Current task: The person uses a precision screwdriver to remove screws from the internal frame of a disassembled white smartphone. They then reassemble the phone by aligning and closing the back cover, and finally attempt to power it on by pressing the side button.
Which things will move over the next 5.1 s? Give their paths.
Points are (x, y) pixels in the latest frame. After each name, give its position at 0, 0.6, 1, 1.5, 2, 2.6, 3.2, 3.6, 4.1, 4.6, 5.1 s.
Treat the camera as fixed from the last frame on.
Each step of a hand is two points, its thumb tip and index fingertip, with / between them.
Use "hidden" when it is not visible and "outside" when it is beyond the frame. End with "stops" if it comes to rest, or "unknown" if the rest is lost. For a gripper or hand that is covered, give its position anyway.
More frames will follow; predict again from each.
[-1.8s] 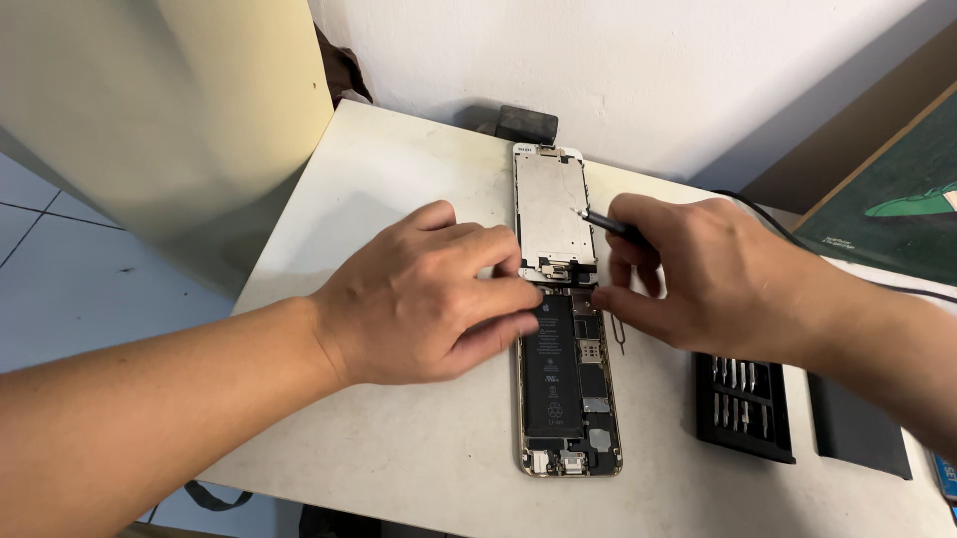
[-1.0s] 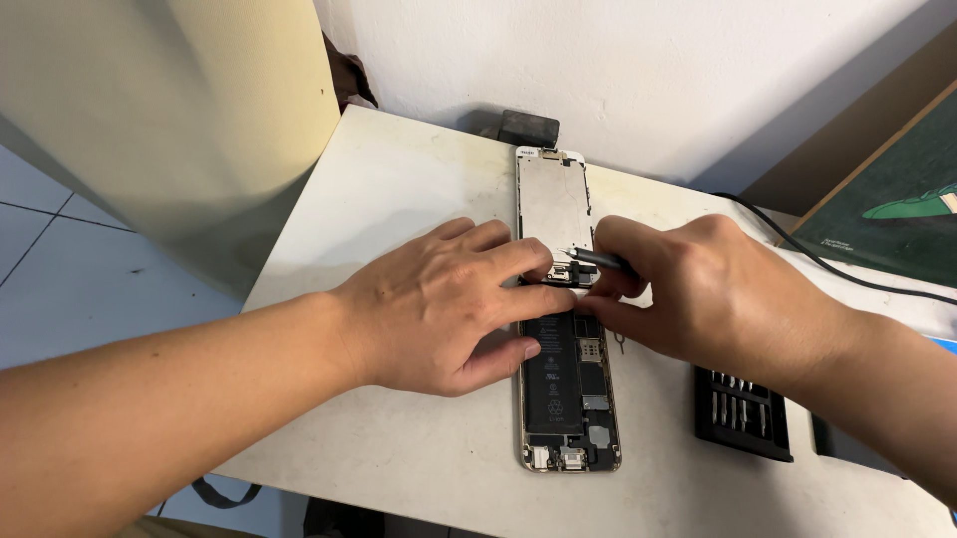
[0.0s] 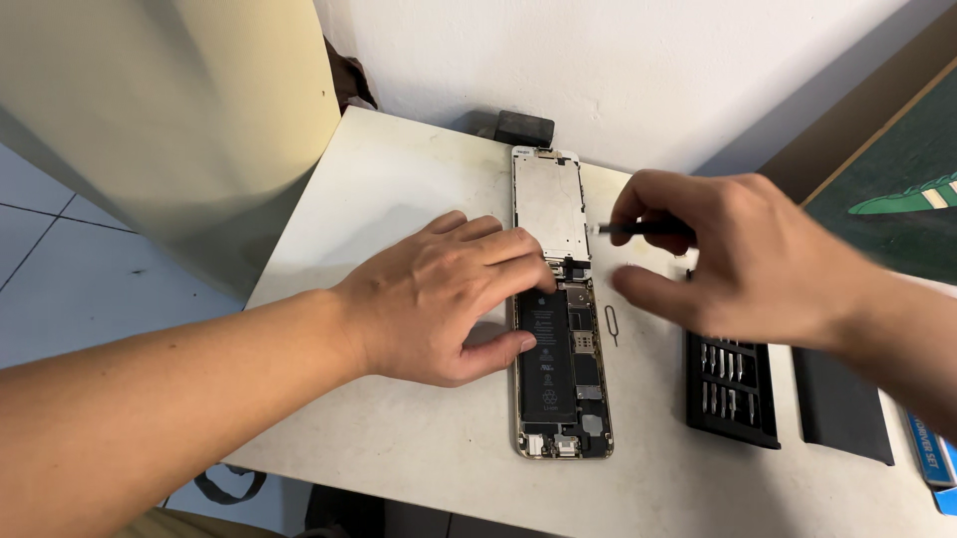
black precision screwdriver: (646, 229) (608, 232) (639, 229) (617, 273) (594, 289) (591, 288) (582, 296) stops
left hand: (523, 347)/(532, 293) (523, 349)/(535, 310) (524, 344)/(539, 300) (521, 344)/(551, 311) (521, 344)/(551, 313) (521, 344)/(554, 310) (520, 344)/(545, 305) stops
right hand: (626, 272)/(640, 247) (570, 289)/(632, 283) (617, 259)/(631, 252) (632, 291)/(602, 266) (620, 301)/(598, 277) (614, 298)/(595, 278) (606, 294)/(604, 297) (589, 300)/(604, 287) (587, 294)/(600, 276) (590, 301)/(627, 288) (587, 299)/(638, 293)

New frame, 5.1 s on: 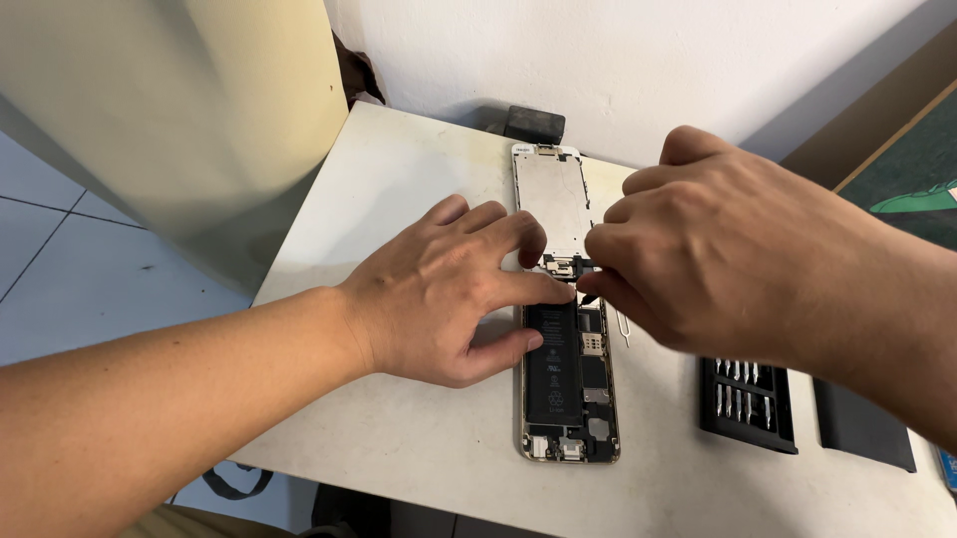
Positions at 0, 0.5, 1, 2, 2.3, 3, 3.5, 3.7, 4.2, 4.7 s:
black precision screwdriver: (592, 296) (590, 297) (681, 252) hidden hidden hidden hidden hidden (730, 291) (730, 291)
left hand: (529, 342)/(555, 301) (528, 344)/(555, 303) (528, 342)/(549, 301) (527, 349)/(534, 310) (531, 350)/(537, 307) (530, 352)/(535, 314) (529, 352)/(536, 315) (529, 351)/(533, 314) (527, 350)/(535, 309) (520, 208)/(492, 182)
right hand: (599, 295)/(652, 290) (594, 299)/(643, 292) (672, 249)/(711, 265) (642, 323)/(567, 290) (632, 333)/(574, 295) (588, 305)/(605, 283) (598, 314)/(619, 300) (590, 314)/(618, 305) (610, 252)/(631, 231) (592, 169)/(603, 182)

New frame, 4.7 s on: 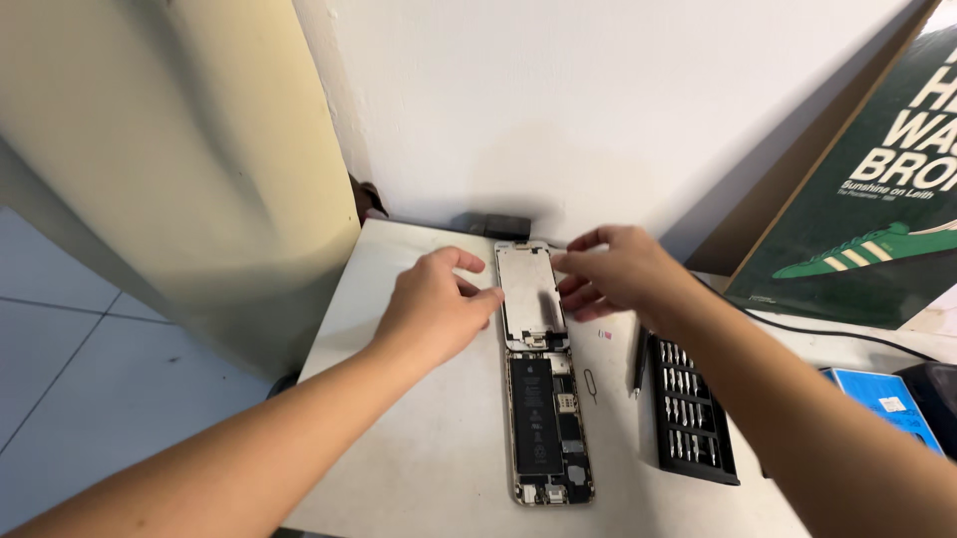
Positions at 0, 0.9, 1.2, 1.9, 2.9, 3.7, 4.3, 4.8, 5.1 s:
white smartphone: (543, 400) (551, 391) (556, 400) (563, 418) (573, 425) (568, 438) (588, 431) (644, 309) (664, 272)
left hand: (496, 294)/(474, 271) (517, 320)/(517, 298) (532, 343)/(532, 307) (527, 347)/(536, 331) (530, 376)/(541, 367) (518, 395)/(539, 374) (553, 347)/(561, 334) (612, 289)/(620, 197) (631, 300)/(639, 161)
right hand: (554, 258)/(568, 262) (577, 274)/(566, 267) (590, 293)/(586, 295) (606, 350)/(609, 332) (534, 453)/(593, 392) (522, 491)/(596, 421) (549, 468)/(607, 409) (573, 398)/(642, 300) (570, 413)/(659, 268)

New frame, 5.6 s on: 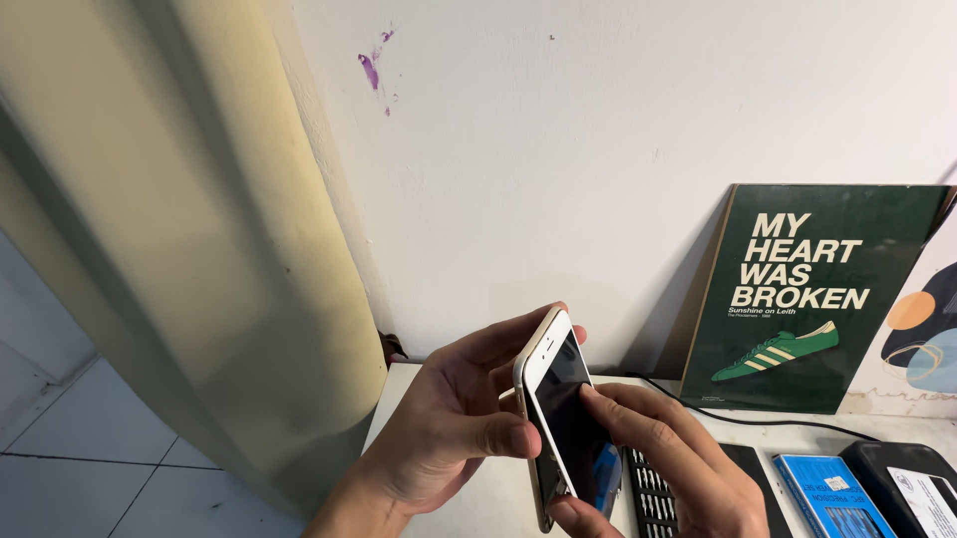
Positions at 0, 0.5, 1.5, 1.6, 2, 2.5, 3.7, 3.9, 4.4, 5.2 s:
white smartphone: (568, 414) (568, 408) (576, 409) (577, 411) (574, 411) (572, 411) (582, 401) (575, 398) (567, 396) (552, 411)
left hand: (531, 441)/(558, 318) (539, 423)/(561, 318) (547, 426)/(550, 305) (548, 425)/(551, 303) (546, 429)/(552, 307) (549, 440)/(556, 319) (567, 400)/(577, 368) (550, 392)/(576, 371) (535, 383)/(562, 369) (506, 382)/(543, 369)
right hand: (556, 498)/(587, 398) (550, 483)/(586, 389) (570, 486)/(592, 390) (569, 485)/(591, 390) (567, 486)/(592, 395) (564, 482)/(589, 394) (560, 458)/(599, 377) (557, 452)/(596, 374) (543, 450)/(588, 376) (608, 415)/(608, 414)

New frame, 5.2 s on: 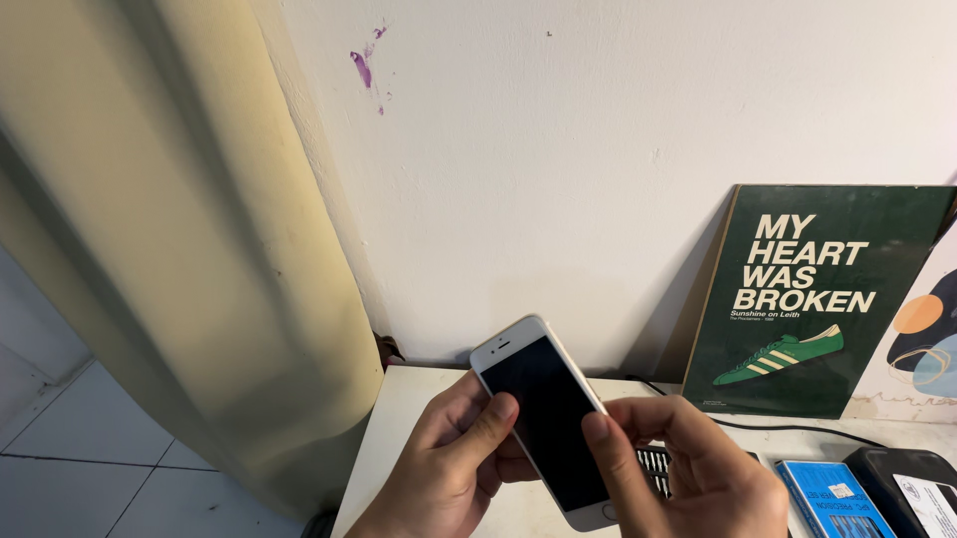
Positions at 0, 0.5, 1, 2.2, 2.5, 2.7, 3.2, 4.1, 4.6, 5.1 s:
white smartphone: (549, 420) (551, 368) (554, 355) (560, 425) (516, 397) (516, 398) (523, 382) (551, 383) (561, 365) (544, 412)
left hand: (502, 392)/(539, 376) (494, 358)/(516, 365) (500, 358)/(523, 354) (532, 383)/(539, 364) (463, 335)/(479, 322) (456, 335)/(475, 323) (546, 398)/(537, 376) (547, 394)/(536, 448) (565, 423)/(549, 489) (543, 399)/(541, 434)
right hand: (606, 424)/(607, 422) (553, 440)/(558, 429) (570, 407)/(567, 403) (576, 437)/(620, 370) (561, 452)/(584, 458) (569, 446)/(582, 460) (545, 457)/(578, 443) (607, 392)/(595, 432) (614, 420)/(610, 462) (591, 453)/(578, 466)

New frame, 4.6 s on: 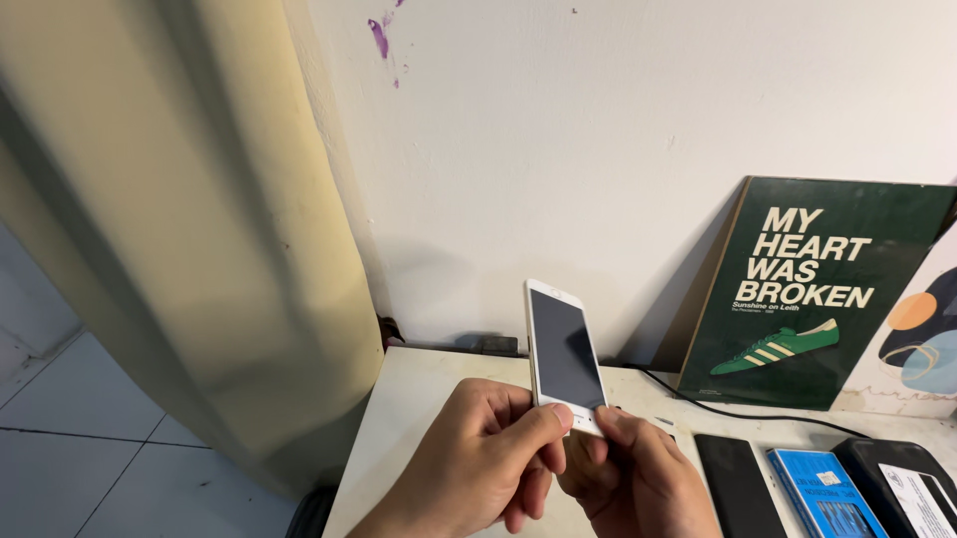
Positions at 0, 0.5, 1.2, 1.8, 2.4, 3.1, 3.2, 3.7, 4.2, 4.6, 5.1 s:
white smartphone: (564, 356) (546, 401) (560, 417) (566, 409) (570, 388) (511, 457) (501, 464) (485, 471) (492, 477) (498, 485) (503, 490)
left hand: (569, 412)/(550, 477) (546, 388)/(542, 423) (559, 397)/(569, 388) (574, 404)/(581, 390) (584, 395)/(591, 373) (545, 417)/(531, 419) (540, 415)/(529, 415) (513, 420)/(502, 410) (519, 430)/(499, 411) (521, 437)/(499, 413) (538, 433)/(529, 427)
right hand: (614, 413)/(608, 454) (590, 444)/(576, 457) (587, 419)/(586, 400) (597, 411)/(593, 392) (604, 391)/(597, 380) (764, 431)/(757, 432) (776, 467)/(769, 458) (771, 479)/(770, 470) (775, 483)/(776, 474) (657, 499)/(647, 483) (619, 480)/(612, 473)

